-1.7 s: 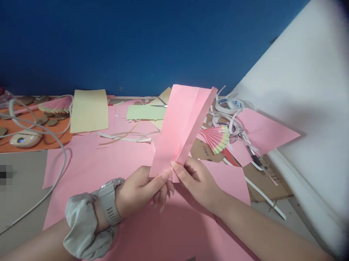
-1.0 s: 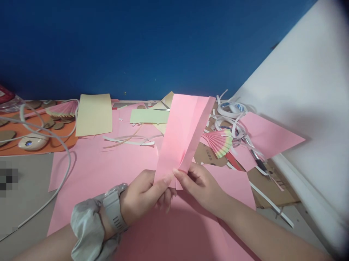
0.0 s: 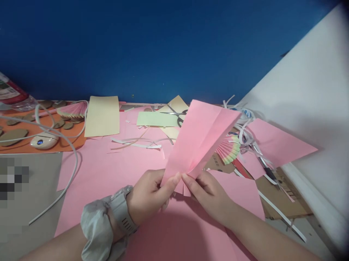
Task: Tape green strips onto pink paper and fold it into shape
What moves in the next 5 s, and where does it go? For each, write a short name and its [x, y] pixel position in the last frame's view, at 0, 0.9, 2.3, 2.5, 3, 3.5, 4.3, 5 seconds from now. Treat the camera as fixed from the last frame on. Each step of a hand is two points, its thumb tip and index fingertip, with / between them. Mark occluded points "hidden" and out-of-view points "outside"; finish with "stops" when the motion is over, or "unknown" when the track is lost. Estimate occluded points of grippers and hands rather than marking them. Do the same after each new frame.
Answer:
folded pink paper sheet: [197, 144] [180, 161] [181, 159] [206, 143] [213, 152] [210, 152] [193, 157] [184, 161]
left hand: [179, 175]/[171, 199] [173, 166]/[174, 178] [177, 171]/[181, 186] [180, 175]/[180, 195] [181, 178]/[171, 198] [180, 173]/[172, 190] [182, 178]/[174, 193] [178, 171]/[173, 183]
right hand: [183, 176]/[168, 178] [179, 182]/[192, 196] [179, 182]/[192, 198] [184, 174]/[186, 194] [182, 168]/[177, 169] [183, 164]/[187, 178] [190, 159]/[179, 161] [186, 162]/[182, 166]

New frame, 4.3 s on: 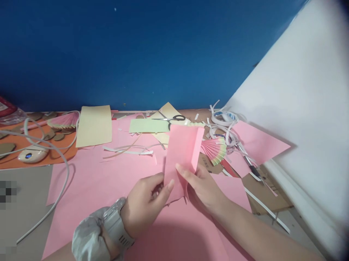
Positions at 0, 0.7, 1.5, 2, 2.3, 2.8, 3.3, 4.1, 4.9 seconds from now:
folded pink paper sheet: [182, 161] [173, 165] [175, 165] [174, 167] [173, 165] [168, 162] [168, 162] [166, 159] [171, 165]
left hand: [173, 182]/[166, 197] [168, 175]/[165, 187] [167, 175]/[165, 188] [166, 173]/[164, 185] [163, 171]/[161, 183] [164, 170]/[169, 169] [161, 167]/[167, 171] [162, 167]/[168, 160] [163, 170]/[169, 166]
right hand: [178, 163]/[169, 165] [175, 166]/[173, 170] [178, 165]/[171, 166] [184, 160]/[187, 175] [185, 161]/[191, 176] [178, 168]/[191, 181] [181, 165]/[179, 180] [180, 165]/[192, 179] [186, 166]/[185, 184]

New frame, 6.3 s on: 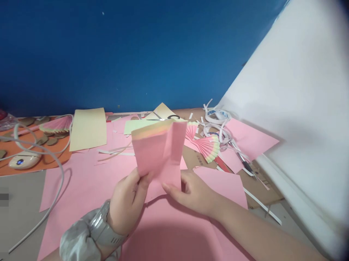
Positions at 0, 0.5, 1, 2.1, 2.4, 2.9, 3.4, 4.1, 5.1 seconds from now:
folded pink paper sheet: [160, 159] [160, 152] [160, 145] [166, 141] [167, 140] [157, 145] [161, 148] [164, 147] [163, 143]
left hand: [148, 175]/[152, 178] [154, 172]/[157, 168] [158, 172]/[156, 168] [162, 173]/[162, 206] [161, 170]/[166, 205] [161, 175]/[163, 206] [163, 179]/[158, 213] [165, 180]/[164, 212] [163, 176]/[161, 209]
right hand: [165, 186]/[173, 194] [168, 177]/[184, 190] [171, 170]/[181, 190] [172, 170]/[179, 187] [171, 169]/[176, 187] [181, 175]/[184, 201] [174, 184]/[173, 204] [165, 183]/[158, 200] [169, 178]/[170, 197]

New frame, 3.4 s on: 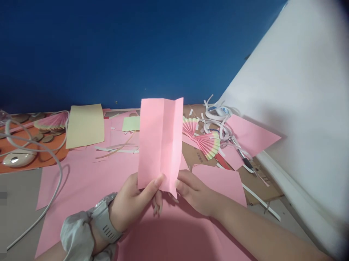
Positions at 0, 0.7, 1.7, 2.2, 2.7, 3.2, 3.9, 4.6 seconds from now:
folded pink paper sheet: [160, 145] [163, 144] [162, 139] [158, 141] [157, 140] [153, 142] [153, 143] [159, 150]
left hand: [162, 176]/[157, 211] [165, 178]/[163, 210] [162, 173]/[160, 207] [161, 173]/[160, 209] [161, 175]/[161, 211] [163, 174]/[164, 210] [169, 182]/[167, 216] [173, 186]/[168, 218]
right hand: [173, 182]/[172, 202] [164, 180]/[157, 198] [168, 175]/[170, 195] [166, 173]/[166, 189] [165, 174]/[168, 189] [166, 174]/[170, 190] [166, 177]/[172, 196] [170, 167]/[172, 187]

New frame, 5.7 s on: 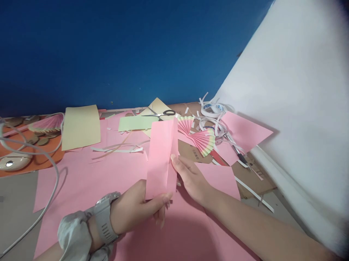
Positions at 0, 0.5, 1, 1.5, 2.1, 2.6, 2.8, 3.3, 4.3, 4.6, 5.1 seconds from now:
folded pink paper sheet: [162, 159] [168, 162] [169, 162] [169, 167] [156, 193] [158, 200] [157, 204] [153, 211] [152, 220] [154, 216] [155, 215]
left hand: [173, 191]/[162, 228] [172, 201]/[167, 219] [173, 198]/[159, 233] [173, 203]/[171, 218] [172, 184]/[171, 182] [171, 184]/[174, 180] [163, 174]/[167, 166] [153, 168]/[160, 170] [157, 188]/[155, 190] [161, 184]/[159, 190] [158, 178]/[154, 187]
right hand: [172, 157]/[176, 177] [178, 153]/[175, 166] [179, 152]/[179, 167] [184, 146]/[187, 162] [165, 166]/[178, 179] [172, 157]/[178, 174] [166, 163]/[173, 178] [163, 168]/[175, 183] [166, 182]/[182, 193] [167, 178]/[183, 189] [165, 173]/[182, 183]

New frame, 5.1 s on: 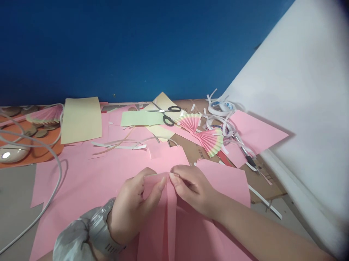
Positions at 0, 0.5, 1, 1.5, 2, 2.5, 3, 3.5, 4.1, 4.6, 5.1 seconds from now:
folded pink paper sheet: [159, 219] [164, 226] [163, 229] [165, 227] [167, 222] [168, 213] [169, 221] [161, 199] [172, 199] [166, 218] [160, 202]
left hand: [162, 179]/[158, 188] [170, 182]/[167, 198] [171, 183]/[165, 199] [170, 181]/[163, 195] [161, 173]/[154, 191] [155, 166]/[151, 181] [161, 171]/[159, 181] [146, 160]/[144, 172] [162, 179]/[161, 163] [158, 194]/[144, 209] [135, 185]/[134, 193]
right hand: [171, 174]/[189, 185] [170, 183]/[186, 192] [171, 179]/[186, 191] [170, 177]/[182, 194] [167, 173]/[179, 191] [162, 174]/[181, 186] [166, 176]/[182, 186] [161, 178]/[180, 187] [180, 183]/[197, 196] [183, 193]/[199, 199] [188, 181]/[196, 188]

